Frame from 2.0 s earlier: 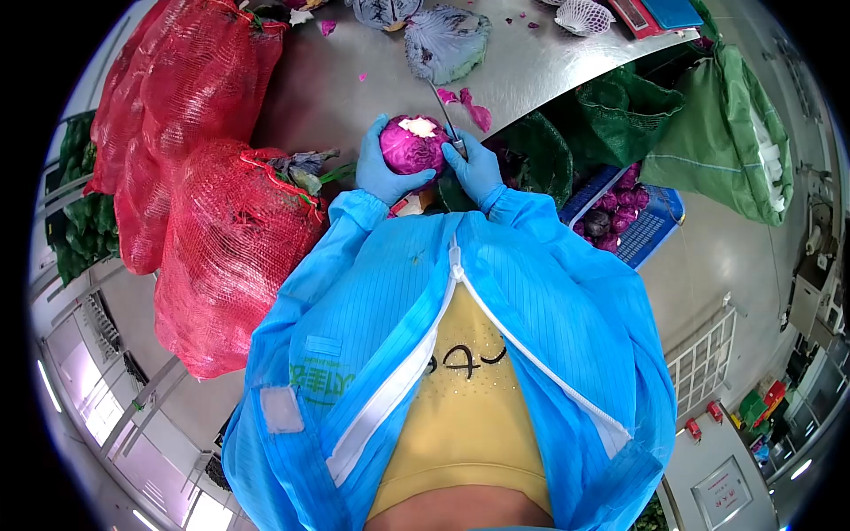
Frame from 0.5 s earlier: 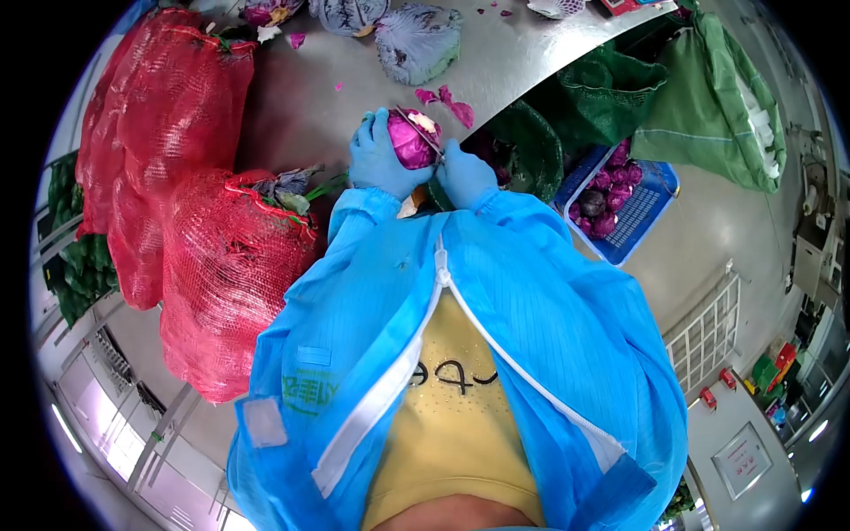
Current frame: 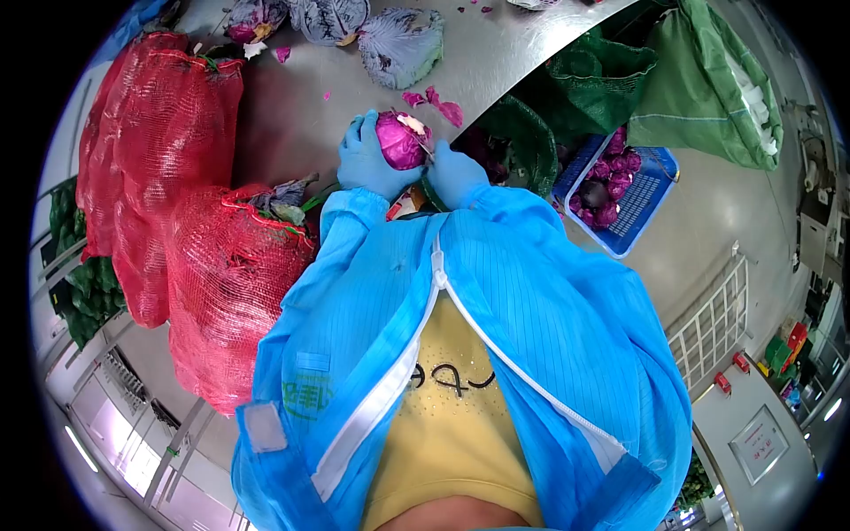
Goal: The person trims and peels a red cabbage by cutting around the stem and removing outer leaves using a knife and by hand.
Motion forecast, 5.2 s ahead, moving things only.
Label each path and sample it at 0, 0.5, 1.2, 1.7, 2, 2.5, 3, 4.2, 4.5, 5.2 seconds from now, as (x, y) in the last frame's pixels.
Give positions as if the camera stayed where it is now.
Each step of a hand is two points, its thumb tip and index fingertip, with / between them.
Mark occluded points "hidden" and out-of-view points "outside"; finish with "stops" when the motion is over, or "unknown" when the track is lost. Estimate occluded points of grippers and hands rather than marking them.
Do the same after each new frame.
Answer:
red cabbage head: (402, 139) (385, 151) (389, 149) (400, 146) (405, 140) (405, 145) (380, 152) (393, 151) (396, 149) (406, 145)
small knife: (418, 139) (428, 118) (428, 156) (406, 115) (411, 111) (421, 92) (495, 98) (429, 131) (425, 127) (426, 123)
large purple cabbage leaf: hidden hidden hidden hidden hidden (408, 103) (436, 122) (452, 125) stops
left hand: (418, 165)/(372, 110) (404, 176)/(351, 130) (412, 175)/(347, 139) (424, 181)/(370, 128) (429, 172)/(376, 115) (426, 177)/(377, 123) (412, 180)/(344, 135) (416, 186)/(360, 141) (419, 181)/(361, 122) (427, 179)/(381, 123)
right hand: (430, 167)/(441, 159) (418, 145)/(426, 147) (431, 164)/(433, 137) (422, 137)/(423, 115) (426, 132)/(426, 112) (425, 113)/(432, 96) (467, 128)/(494, 115) (432, 143)/(434, 130) (429, 143)/(430, 129) (430, 136)/(436, 124)

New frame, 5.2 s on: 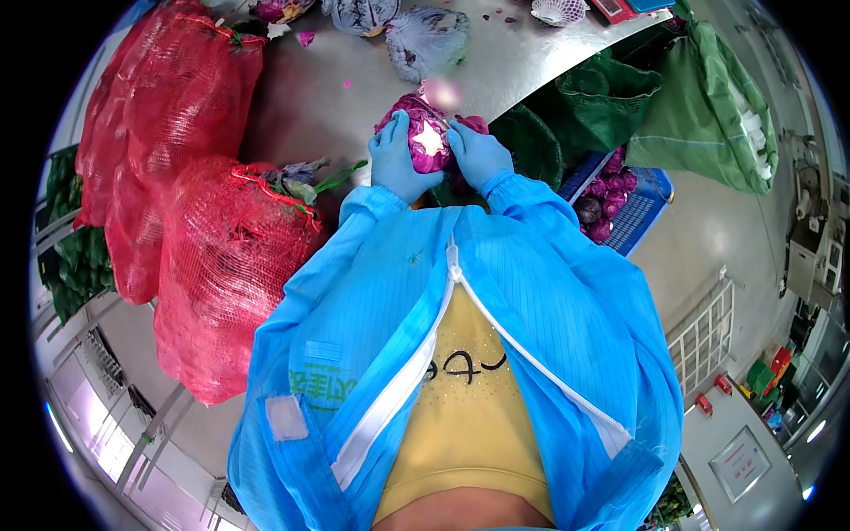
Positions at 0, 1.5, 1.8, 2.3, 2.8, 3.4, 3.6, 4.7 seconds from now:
red cabbage head: (424, 139) (382, 157) (404, 145) (415, 141) (407, 139) (411, 136) (413, 136) (425, 131)
small knife: (445, 121) (526, 105) (439, 125) (438, 128) (465, 85) (429, 114) (427, 116) (446, 93)
large purple cabbage leaf: (470, 125) (477, 113) (489, 102) stops
left hand: (440, 176)/(402, 115) (406, 182)/(346, 150) (429, 170)/(365, 130) (428, 180)/(391, 114) (430, 167)/(380, 118) (424, 167)/(375, 113) (432, 167)/(380, 115) (448, 159)/(388, 108)
right hand: (449, 133)/(454, 124) (498, 127)/(509, 125) (417, 145)/(440, 108) (434, 155)/(436, 118) (458, 118)/(468, 111) (438, 140)/(444, 121) (441, 141)/(449, 119) (456, 110)/(461, 105)

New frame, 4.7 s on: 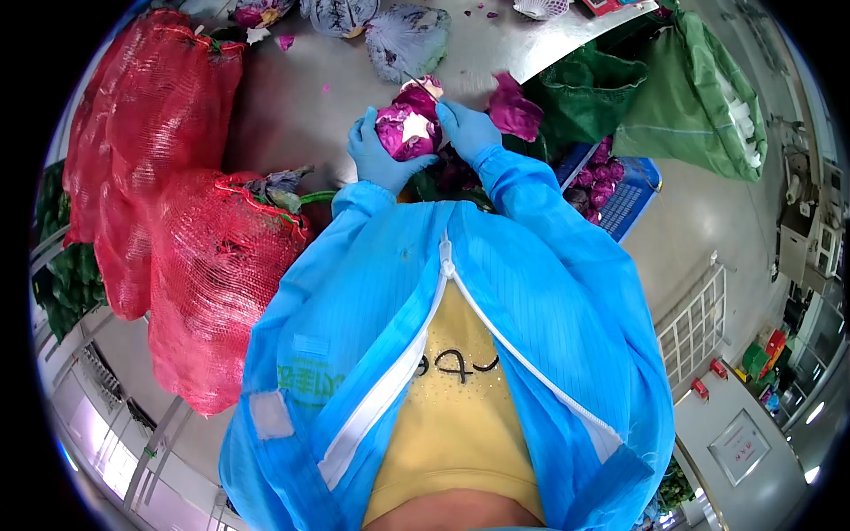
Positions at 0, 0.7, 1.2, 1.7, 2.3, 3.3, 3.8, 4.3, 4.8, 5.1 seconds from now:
red cabbage head: (408, 131) (381, 153) (392, 154) (379, 148) (381, 144) (385, 131) (387, 129) (388, 129) (374, 132) (365, 145)
small knife: (428, 92) (414, 104) (406, 113) (480, 118) (394, 124) (422, 118) (425, 143) (431, 116) (450, 111) (405, 138)
crumpled purple cabbage leaf: (417, 100) (450, 124) (464, 120) (457, 129) (458, 103) stops
left hand: (432, 159)/(369, 110) (407, 185)/(341, 143) (412, 186)/(356, 138) (404, 174)/(339, 139) (403, 172)/(346, 128) (411, 158)/(348, 117) (411, 156)/(350, 115) (412, 154)/(349, 117) (389, 145)/(339, 126) (378, 152)/(324, 148)
right hand: (438, 109)/(443, 103) (428, 127)/(451, 113) (415, 143)/(429, 138) (465, 143)/(468, 143) (411, 149)/(411, 126) (403, 141)/(420, 115) (423, 153)/(427, 144) (413, 136)/(431, 122) (441, 146)/(460, 132) (385, 159)/(401, 125)

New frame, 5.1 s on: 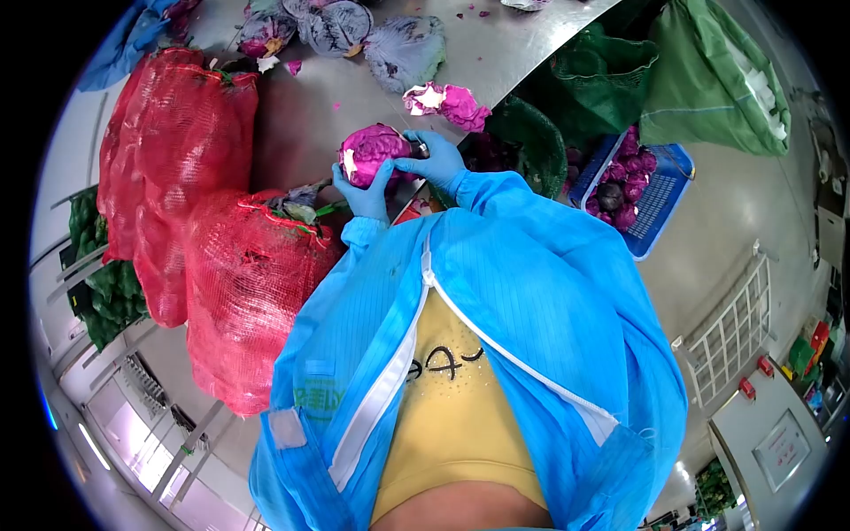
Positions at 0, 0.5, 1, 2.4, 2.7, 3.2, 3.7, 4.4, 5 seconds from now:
red cabbage head: (376, 155) (382, 152) (403, 144) (402, 151) (408, 151) (398, 142) (384, 151) (399, 157) (407, 155)
small knife: (413, 145) (450, 138) (445, 114) (479, 134) (511, 122) (442, 115) (427, 127) (407, 143) (411, 142)
crumpled purple cabbage leaf: (462, 108) (462, 108) (462, 108) (462, 108) (462, 108) (462, 108) (459, 107) (427, 117) (427, 117)
broad purple cabbage leaf: hidden hidden hidden (458, 144) (482, 143) hidden hidden hidden hidden
left hand: (387, 161)/(339, 162) (371, 155)/(360, 149) (407, 157)/(379, 133) (398, 152)/(380, 148) (378, 154)/(394, 144) (388, 156)/(373, 135) (383, 172)/(356, 135) (420, 186)/(365, 148) (427, 183)/(375, 133)
right hand: (395, 167)/(409, 132) (440, 147)/(445, 141) (430, 135)/(434, 140) (463, 144)/(468, 125) (496, 134)/(503, 121) (427, 151)/(438, 114) (462, 108)/(467, 93) (425, 164)/(432, 131) (428, 159)/(430, 127)

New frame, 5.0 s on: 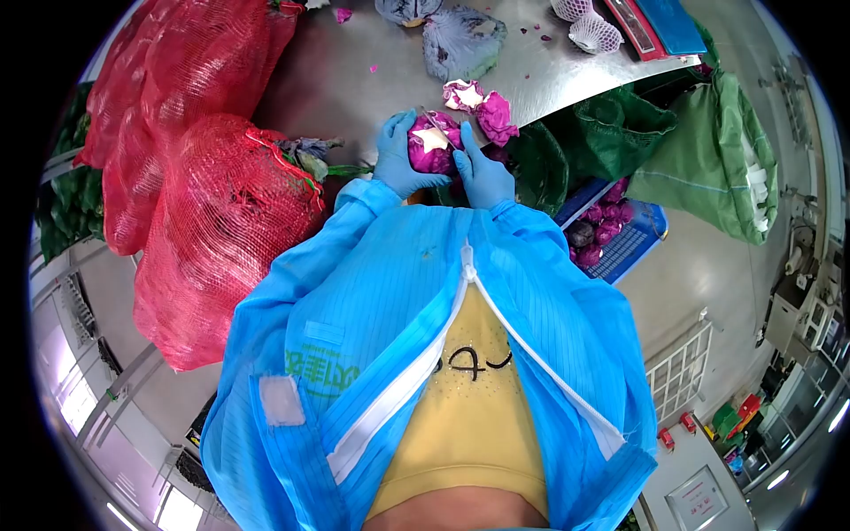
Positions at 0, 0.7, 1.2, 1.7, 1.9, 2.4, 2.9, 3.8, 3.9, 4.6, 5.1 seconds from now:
red cabbage head: (433, 143) (444, 142) (442, 153) (453, 149) (453, 142) (424, 152) stops
small knife: (444, 133) (467, 116) hidden hidden hidden hidden (463, 111) (501, 134) (536, 150) (457, 121) (468, 135)
small purple cabbage leaf: hidden hidden hidden hidden hidden hidden hidden (476, 139) (505, 146) hidden hidden
left hand: (442, 177)/(411, 111) (461, 179)/(415, 117) (455, 189)/(420, 119) (441, 154)/(426, 127) (455, 165)/(406, 123) (455, 173)/(392, 132) (453, 178)/(392, 134) (448, 181)/(388, 141) (449, 182)/(388, 141) (443, 181)/(389, 138) (451, 187)/(396, 138)
right hand: (455, 155)/(467, 124) (477, 141)/(474, 128) (462, 121)/(479, 116) (457, 115)/(471, 108) (460, 124)/(471, 113) (496, 130)/(498, 120) (447, 122)/(455, 132) (488, 144)/(494, 134) (519, 153)/(521, 149) (439, 153)/(451, 138) (447, 151)/(453, 144)

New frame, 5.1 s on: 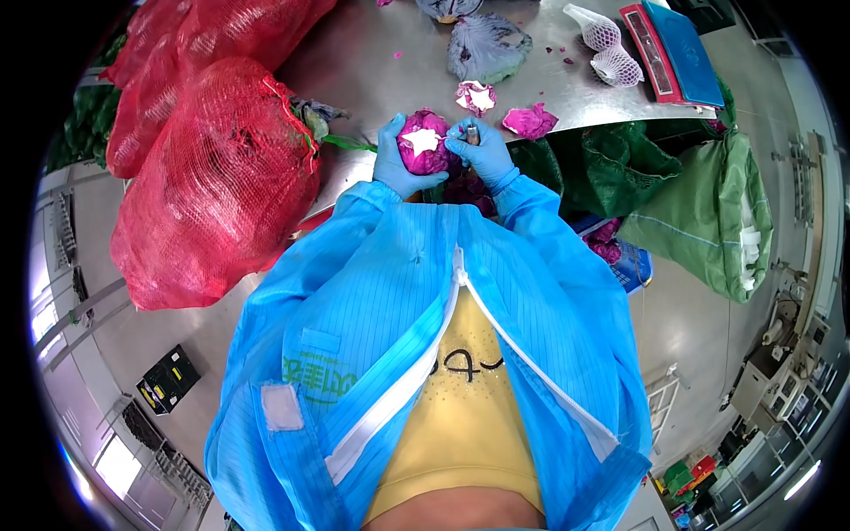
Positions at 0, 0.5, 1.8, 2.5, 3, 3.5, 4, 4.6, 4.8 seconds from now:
red cabbage head: (426, 143) (423, 137) (425, 137) (420, 137) (418, 135) (409, 128) (401, 142) (411, 143) (402, 144)
small knife: (471, 131) (482, 126) (480, 128) (468, 144) (429, 139) (468, 132) (458, 152) (462, 147) (457, 134)
left hand: (443, 180)/(402, 122) (442, 164)/(394, 115) (445, 166)/(395, 117) (436, 160)/(391, 114) (436, 155)/(389, 115) (413, 127)/(382, 115) (400, 141)/(377, 131) (418, 172)/(375, 125) (411, 151)/(374, 128)
right hand: (448, 142)/(455, 137) (463, 151)/(479, 129) (458, 157)/(474, 140) (445, 152)/(453, 129) (444, 155)/(451, 145) (446, 146)/(463, 128) (438, 155)/(440, 141) (447, 150)/(448, 136) (452, 154)/(459, 143)

